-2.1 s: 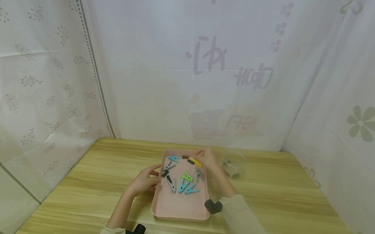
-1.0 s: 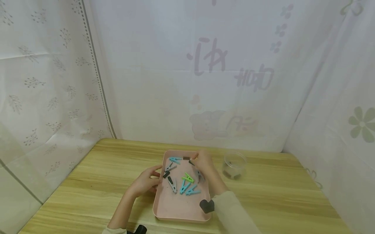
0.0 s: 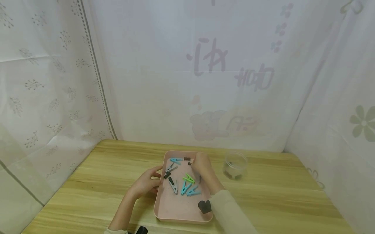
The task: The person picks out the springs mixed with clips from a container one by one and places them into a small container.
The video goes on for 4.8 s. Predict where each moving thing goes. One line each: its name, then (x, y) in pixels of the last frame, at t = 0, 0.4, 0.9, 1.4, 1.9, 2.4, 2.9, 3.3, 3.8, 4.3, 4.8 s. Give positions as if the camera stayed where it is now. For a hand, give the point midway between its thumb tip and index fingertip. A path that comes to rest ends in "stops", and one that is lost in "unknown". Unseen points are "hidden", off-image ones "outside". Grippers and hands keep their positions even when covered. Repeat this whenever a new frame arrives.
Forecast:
small dark metal spring: (190, 164) (189, 164) (188, 162) (187, 160) (186, 157) (188, 156) (191, 154) (193, 154) (196, 155) (198, 156) (201, 157)
right hand: (202, 166) (201, 167) (200, 167) (196, 163) (195, 161) (196, 160) (200, 158) (202, 159) (205, 159) (207, 160) (211, 160)

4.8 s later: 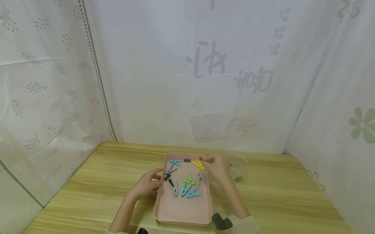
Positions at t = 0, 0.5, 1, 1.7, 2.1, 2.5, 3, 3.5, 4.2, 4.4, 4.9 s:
small dark metal spring: (201, 159) (205, 160) (207, 161) (208, 162) (209, 161) (211, 160) (214, 158) (217, 157) (221, 157) (222, 157) (226, 156)
right hand: (210, 162) (214, 164) (216, 166) (217, 166) (218, 166) (220, 165) (223, 163) (226, 162) (230, 162) (231, 162) (235, 161)

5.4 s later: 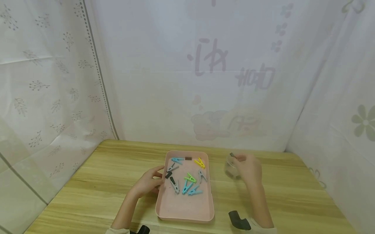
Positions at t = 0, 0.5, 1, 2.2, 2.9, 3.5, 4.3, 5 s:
small dark metal spring: (232, 155) (235, 155) (237, 155) (239, 157) (241, 158) (240, 159) hidden hidden
right hand: (240, 159) (243, 159) (246, 160) (248, 162) (250, 163) (249, 163) (250, 162) (248, 160)

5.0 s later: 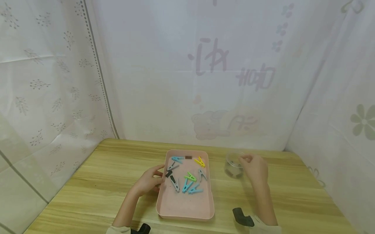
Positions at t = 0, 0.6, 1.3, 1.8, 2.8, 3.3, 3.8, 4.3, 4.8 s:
right hand: (248, 159) (245, 159) (241, 158) (239, 158) (234, 157) (231, 157) (228, 157) (224, 158) (220, 157)

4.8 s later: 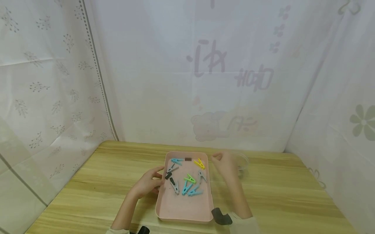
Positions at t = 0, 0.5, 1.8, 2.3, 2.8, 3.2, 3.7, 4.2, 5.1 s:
right hand: (219, 158) (214, 156) (205, 154) (203, 155) (200, 154) (199, 155) (197, 155) (196, 156) (196, 164)

